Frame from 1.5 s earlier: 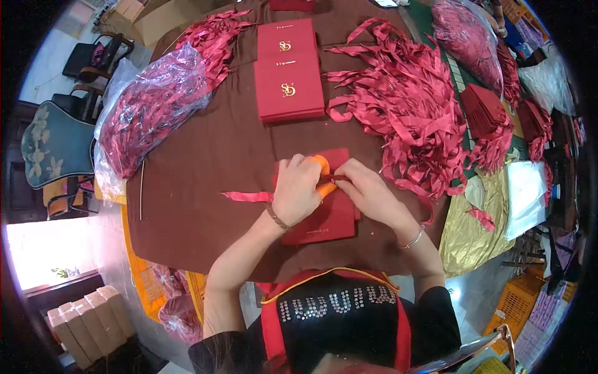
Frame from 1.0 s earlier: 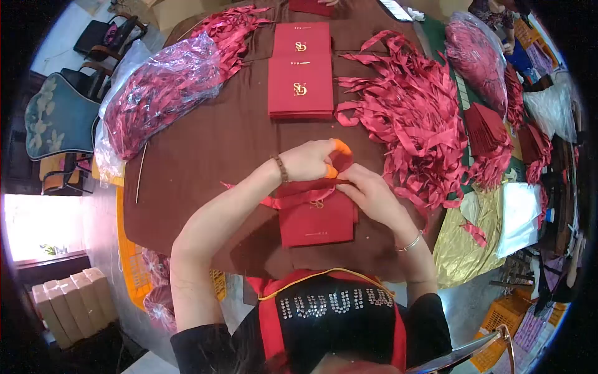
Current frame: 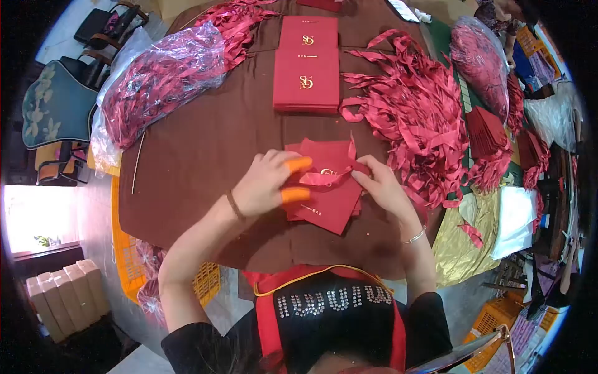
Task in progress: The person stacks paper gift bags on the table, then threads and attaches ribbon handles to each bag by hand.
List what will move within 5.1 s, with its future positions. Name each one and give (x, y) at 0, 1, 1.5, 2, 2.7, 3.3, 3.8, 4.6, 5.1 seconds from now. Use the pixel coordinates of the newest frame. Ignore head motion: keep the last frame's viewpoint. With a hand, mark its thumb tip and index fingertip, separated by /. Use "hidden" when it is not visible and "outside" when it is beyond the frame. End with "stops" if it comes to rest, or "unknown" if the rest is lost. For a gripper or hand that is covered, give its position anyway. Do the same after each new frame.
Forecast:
red paper gift bag: (327, 187) (324, 202) (326, 210) (319, 225) (319, 249) (325, 251) (325, 253) (329, 254) (330, 254)
red satin ribbon: (325, 178) (284, 193) (276, 183) (289, 218) (315, 244) (323, 246) (326, 249) stops
left hand: (301, 189)/(305, 167) (247, 205)/(252, 183) (227, 185)/(232, 179) (251, 192)/(259, 175) (299, 232)/(301, 225) (307, 238)/(303, 237) (306, 238)/(306, 233) (309, 239)/(312, 234) (314, 238)/(311, 230)
right hand: (356, 173)/(356, 166) (316, 171)/(316, 163) (320, 169)/(321, 164) (327, 199)/(327, 190) (331, 227)/(333, 218) (333, 229)/(331, 219) (333, 233)/(330, 220) stops

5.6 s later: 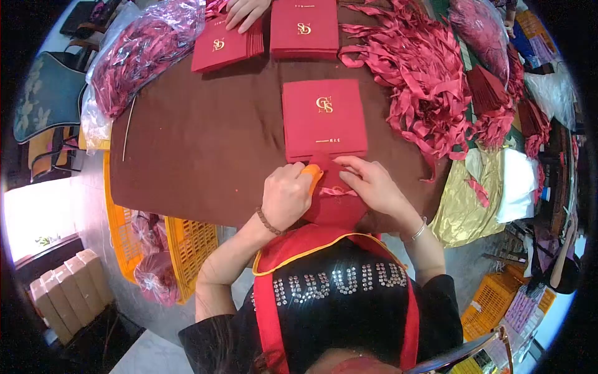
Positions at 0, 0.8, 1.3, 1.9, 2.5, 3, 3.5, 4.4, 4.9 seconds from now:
red paper gift bag: (334, 197) (336, 200) (337, 203) (331, 199) (317, 203) (301, 213) (296, 215) (319, 204) (306, 204)
red satin ribbon: (334, 192) (338, 195) (340, 198) (331, 201) (311, 201) (299, 213) (294, 219) (325, 187) (311, 153)
left hand: (315, 178)/(314, 171) (314, 186)/(313, 185) (320, 181)/(317, 181) (317, 184)/(312, 174) (303, 173)/(304, 164) (298, 200)/(301, 201) (311, 174)/(310, 174) (317, 167)/(323, 163) (307, 121)/(313, 126)
right hand: (344, 176)/(337, 162) (341, 180)/(333, 165) (340, 180)/(332, 165) (340, 184)/(338, 169) (334, 191)/(329, 180) (321, 212)/(314, 204) (315, 217)/(308, 211) (339, 225)/(339, 168) (324, 214)/(324, 179)

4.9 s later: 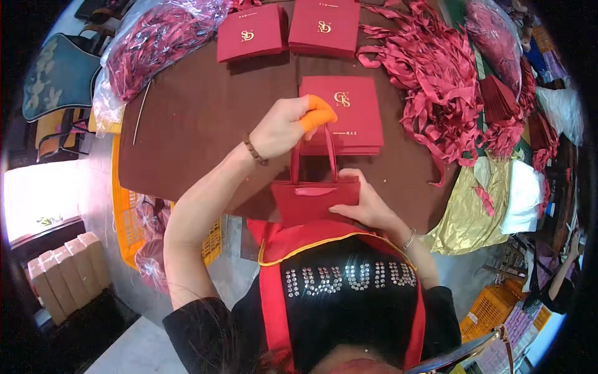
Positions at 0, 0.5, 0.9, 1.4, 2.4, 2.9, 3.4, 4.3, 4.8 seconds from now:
red paper gift bag: (316, 198) (321, 187) (342, 146) (360, 187) (368, 194) (368, 194) (368, 194) (371, 193) (365, 198)
red satin ribbon: (327, 145) (334, 157) (328, 75) (367, 140) (374, 144) stops
red satin ribbon: hidden hidden hidden hidden (394, 169) (365, 160) (349, 156) (395, 172) (399, 165)
left hand: (325, 114)/(330, 119) (339, 164)/(343, 132) (306, 107)/(301, 88) (338, 177)/(340, 150) (380, 163)/(392, 165) (334, 124)/(347, 117) (259, 139)/(265, 125) (368, 176)/(378, 160) (375, 179)/(382, 169)
right hand: (333, 209)/(336, 174) (346, 184)/(351, 143) (424, 162)/(417, 140) (388, 166)/(397, 145) (406, 176)/(399, 175) (391, 192)/(384, 179) (431, 168)/(402, 162) (387, 180)/(376, 186) (387, 173)/(369, 175)

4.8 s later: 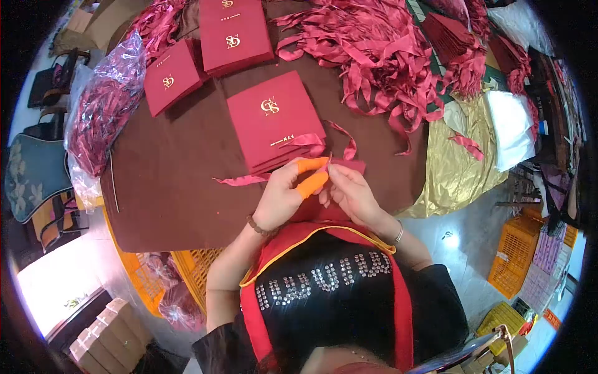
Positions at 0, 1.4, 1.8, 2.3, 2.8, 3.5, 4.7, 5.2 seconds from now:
red paper gift bag: (318, 201) (325, 191) (327, 192) (327, 196) (327, 197) (329, 202) (328, 205) (329, 210)
red satin ribbon: (344, 154) (255, 179) (254, 180) (251, 188) (254, 188) (257, 188) (254, 186) (252, 190)
left hand: (321, 179)/(327, 164) (322, 192)/(322, 176) (318, 201)/(321, 188) (316, 190)/(319, 176) (322, 190)/(324, 181) (326, 188)/(323, 182) (330, 196)/(336, 169) (325, 191)/(329, 177)
right hand: (333, 167)/(316, 175) (346, 182)/(348, 170) (354, 186)/(353, 181) (352, 175)/(346, 177) (348, 180)/(341, 177) (344, 186)/(341, 180) (342, 194)/(342, 180) (342, 198)/(341, 185)

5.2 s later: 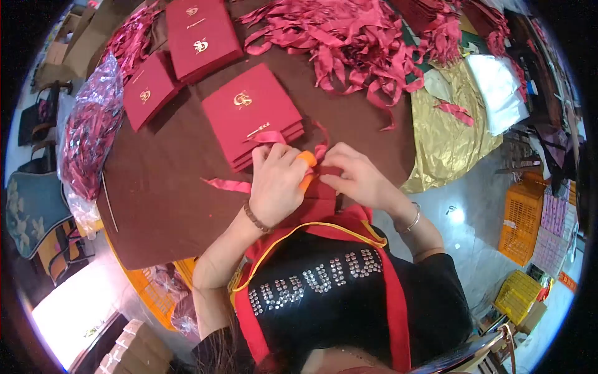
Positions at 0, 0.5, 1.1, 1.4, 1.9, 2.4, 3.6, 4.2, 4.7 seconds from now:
red paper gift bag: (316, 194) (289, 208) (287, 207) (290, 196) (296, 179) (299, 182) (287, 188) (296, 188) (297, 188)
red satin ribbon: (270, 137) hidden hidden hidden (319, 129) (314, 126) (311, 122) (316, 126) (319, 129)
red satin ribbon: (234, 185) (286, 201) (288, 196) (291, 197) (299, 190) (265, 189) (246, 186) (289, 183) (292, 183)
left hand: (308, 176)/(310, 161) (303, 170)/(313, 146) (304, 148)/(304, 120) (276, 122)/(272, 92) (267, 231)/(256, 197) (216, 209)/(214, 195) (188, 198)/(184, 178) (272, 184)/(270, 173) (276, 188)/(271, 183)
right hand: (326, 180)/(324, 167) (319, 187)/(314, 177) (318, 183)/(317, 172) (321, 176)/(322, 165) (328, 162)/(327, 155) (324, 162)/(322, 147) (291, 164)/(290, 154) stops

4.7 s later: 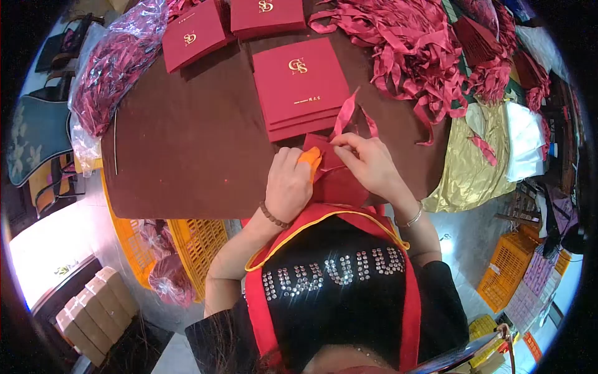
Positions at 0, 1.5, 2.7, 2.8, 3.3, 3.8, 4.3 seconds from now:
red paper gift bag: (334, 176) (323, 188) (305, 191) (305, 194) (320, 187) (309, 188) (316, 149)
red satin ribbon: (371, 124) (370, 133) (359, 146) (360, 146) (349, 144) (291, 145) (345, 80)
red satin ribbon: (329, 169) (314, 186) (311, 175) (300, 199) (319, 176) (317, 138) (328, 102)
left hand: (311, 170)/(309, 163) (312, 166)/(311, 154) (316, 151)/(316, 150) (330, 155)/(334, 156) (331, 137)/(328, 134) (322, 92)/(311, 105) (238, 129)/(242, 90)
right hand: (340, 149)/(338, 142) (336, 173)/(330, 164) (320, 197)/(316, 190) (320, 193)/(317, 186) (342, 205)/(361, 152) (331, 206)/(332, 168) (334, 169)/(346, 120)

